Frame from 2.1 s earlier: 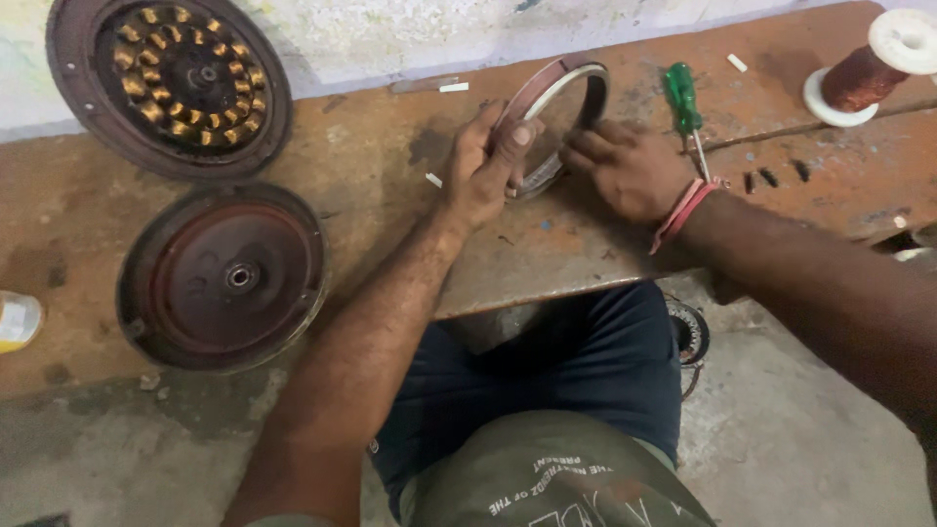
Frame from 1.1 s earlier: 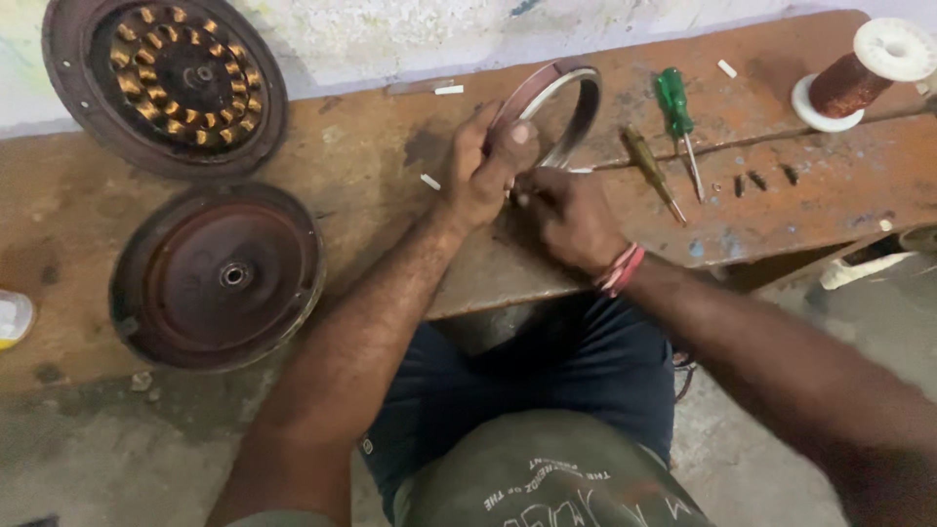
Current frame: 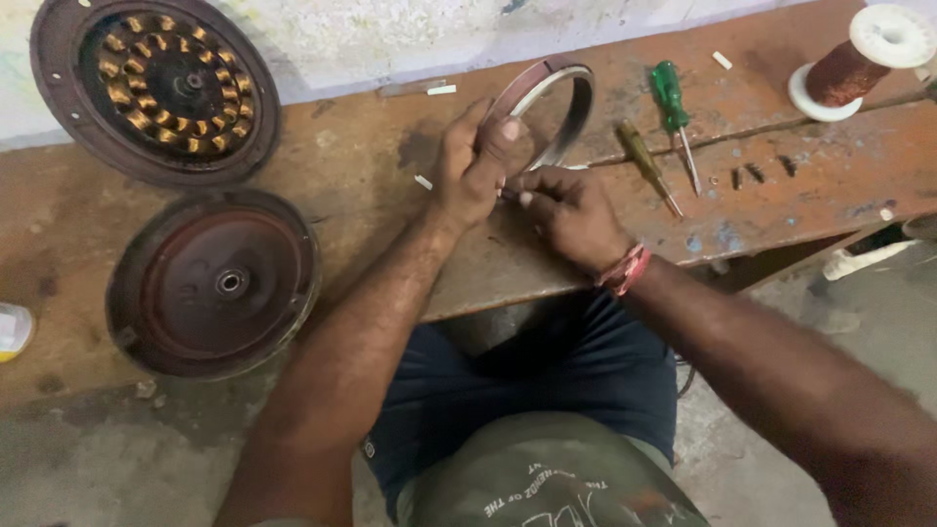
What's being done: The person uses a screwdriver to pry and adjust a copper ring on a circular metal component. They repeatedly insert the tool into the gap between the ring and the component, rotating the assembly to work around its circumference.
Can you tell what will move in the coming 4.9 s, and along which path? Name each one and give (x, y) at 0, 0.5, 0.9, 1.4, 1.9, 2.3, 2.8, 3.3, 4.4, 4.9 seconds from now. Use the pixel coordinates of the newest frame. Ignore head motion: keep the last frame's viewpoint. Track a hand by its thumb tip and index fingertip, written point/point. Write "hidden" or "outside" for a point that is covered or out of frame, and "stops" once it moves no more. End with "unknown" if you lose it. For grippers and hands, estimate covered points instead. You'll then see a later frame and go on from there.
maroon metal rotor ring: (539, 123) (540, 128) (537, 129) (539, 131) (544, 131) (544, 136) (540, 131) (541, 126) (541, 137) (552, 140)
left hand: (510, 124)/(523, 117) (514, 121)/(523, 122) (515, 123)/(524, 126) (517, 130)/(526, 127) (521, 129)/(531, 117) (523, 133)/(528, 127) (517, 130)/(526, 115) (514, 128)/(523, 118) (521, 134)/(529, 128) (549, 108)/(544, 118)
right hand: (522, 200)/(508, 194) (523, 206)/(511, 195) (531, 208)/(522, 196) (528, 209)/(520, 192) (541, 200)/(525, 187) (564, 198)/(550, 169) (565, 195)/(553, 171) (560, 186)/(548, 170) (601, 191)/(590, 181) (597, 185)/(588, 176)

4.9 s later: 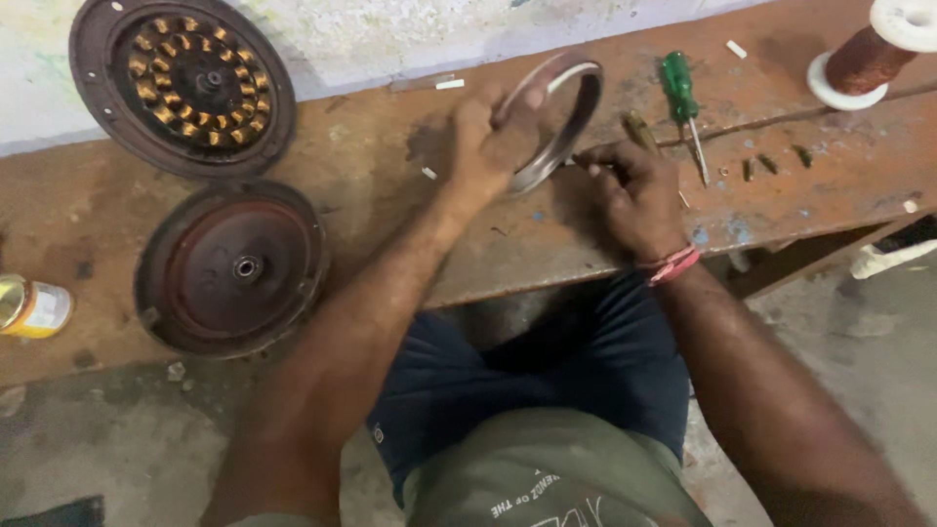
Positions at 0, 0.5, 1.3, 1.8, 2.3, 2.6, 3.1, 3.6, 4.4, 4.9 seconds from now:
maroon metal rotor ring: (548, 123) (521, 114) (518, 113) (538, 109) (532, 110) (520, 108) stops
left hand: (541, 91)/(540, 101) (520, 105)/(504, 86) (511, 104)/(512, 88) (526, 110)/(520, 101) (521, 108)/(511, 106) (505, 110)/(511, 101) (510, 110)/(512, 106) (500, 110)/(503, 115) (506, 109)/(510, 98) (503, 104)/(505, 99)
right hand: (598, 169)/(589, 160) (579, 182)/(573, 161) (563, 171)/(535, 140) (531, 189)/(524, 168) (533, 178)/(521, 163) (537, 175)/(524, 149) (533, 189)/(519, 142) (538, 191)/(525, 153) (521, 195)/(511, 164) (516, 186)/(507, 156)

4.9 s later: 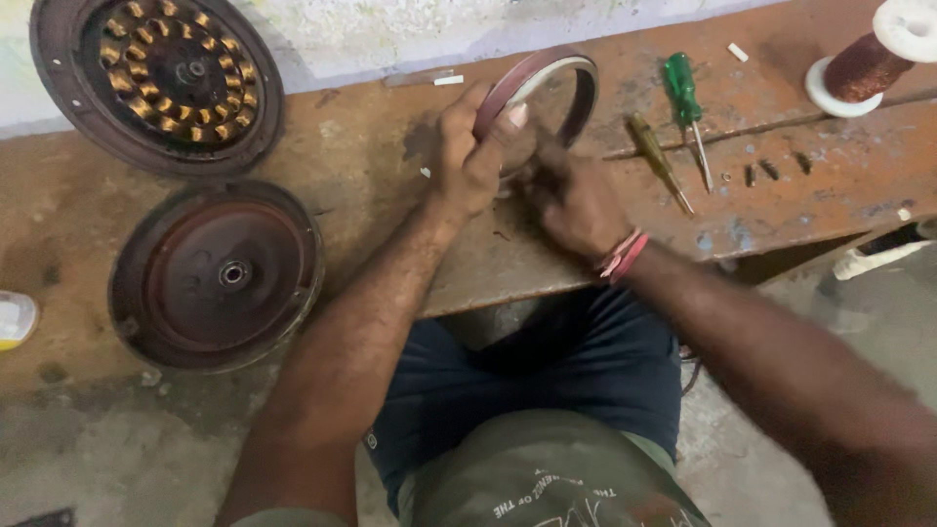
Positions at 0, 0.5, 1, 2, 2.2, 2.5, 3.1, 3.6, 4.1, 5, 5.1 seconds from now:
left hand: (518, 110)/(517, 105) (520, 109)/(515, 112) (516, 109)/(514, 110) (513, 113)/(510, 109) (515, 112)/(508, 117) (516, 111)/(511, 113) (515, 108)/(517, 103) (514, 111)/(508, 111) (515, 114)/(514, 112) (502, 111)/(507, 111) (499, 113)/(513, 105)
right hand: (523, 193)/(515, 162) (536, 182)/(532, 165) (549, 172)/(540, 130) (531, 174)/(524, 138) (530, 173)/(526, 145) (546, 162)/(546, 147) (546, 175)/(537, 140) (557, 183)/(548, 140) (553, 191)/(554, 154) (606, 164)/(600, 146) (613, 172)/(607, 156)

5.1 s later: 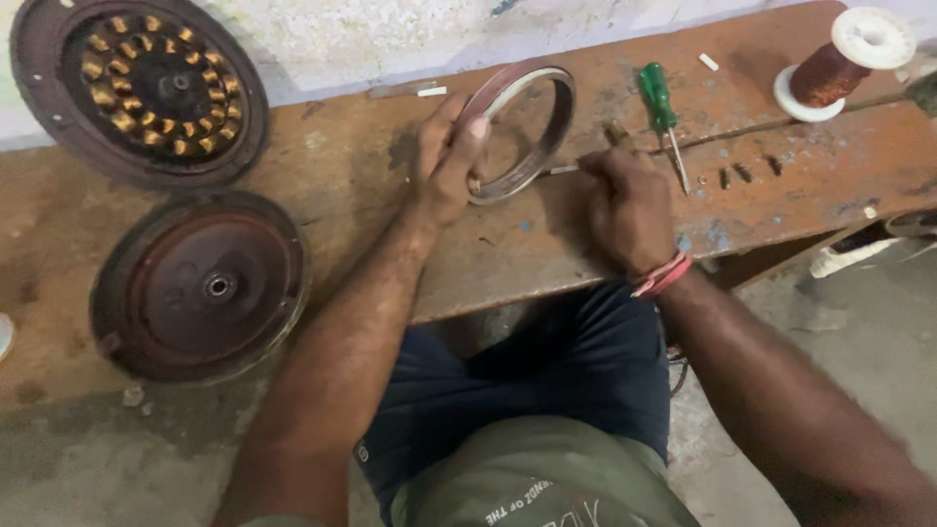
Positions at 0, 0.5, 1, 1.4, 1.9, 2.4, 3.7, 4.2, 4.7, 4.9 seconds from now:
yellow-handled screwdriver: (616, 138) (634, 156) (655, 129) (567, 174) (560, 185) (568, 177) (567, 180) (566, 177) (557, 191) (570, 177)
left hand: (481, 121)/(495, 114) (487, 124)/(508, 118) (480, 126)/(504, 128) (477, 126)/(494, 127) (482, 127)/(498, 137) (488, 128)/(501, 140) (488, 131)/(501, 140) (482, 131)/(498, 138) (482, 128)/(497, 130) (485, 130)/(499, 142)
right hand: (594, 177)/(588, 161) (649, 186)/(661, 173) (622, 178)/(627, 155) (533, 177)/(544, 161) (524, 185)/(539, 176) (528, 180)/(536, 169) (522, 183)/(534, 175) (526, 179)/(533, 167) (518, 188)/(519, 172) (528, 177)/(535, 169)

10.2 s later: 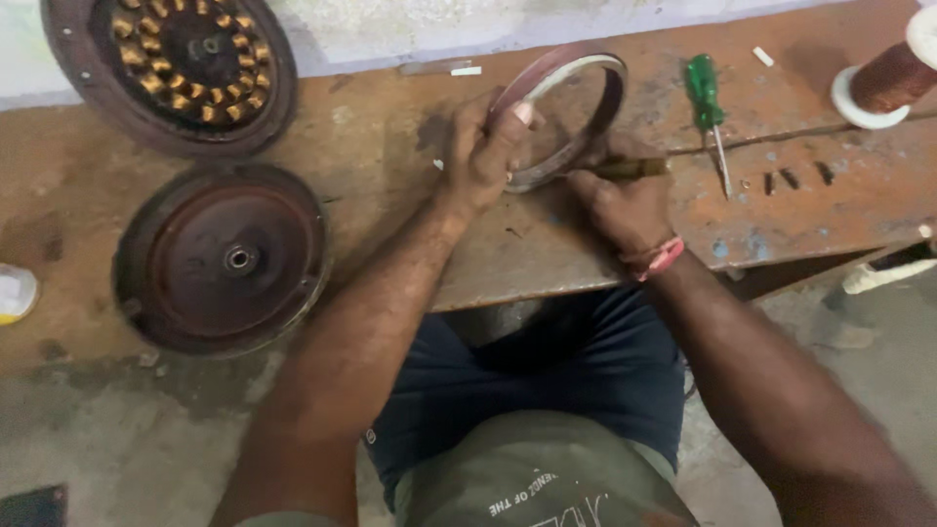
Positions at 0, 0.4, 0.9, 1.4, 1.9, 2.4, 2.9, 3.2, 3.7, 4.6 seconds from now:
yellow-handled screwdriver: (618, 170) (608, 173) (597, 170) (608, 171) (593, 170) (603, 174) (605, 164) (611, 167) (602, 163) (599, 171)
right hand: (575, 171)/(585, 169) (564, 175)/(574, 168) (560, 176)/(571, 173) (563, 173)/(568, 168) (555, 181)/(560, 173) (554, 180)/(562, 175) (555, 171)/(566, 169) (553, 174)/(562, 173) (549, 171)/(562, 172) (555, 176)/(570, 176)

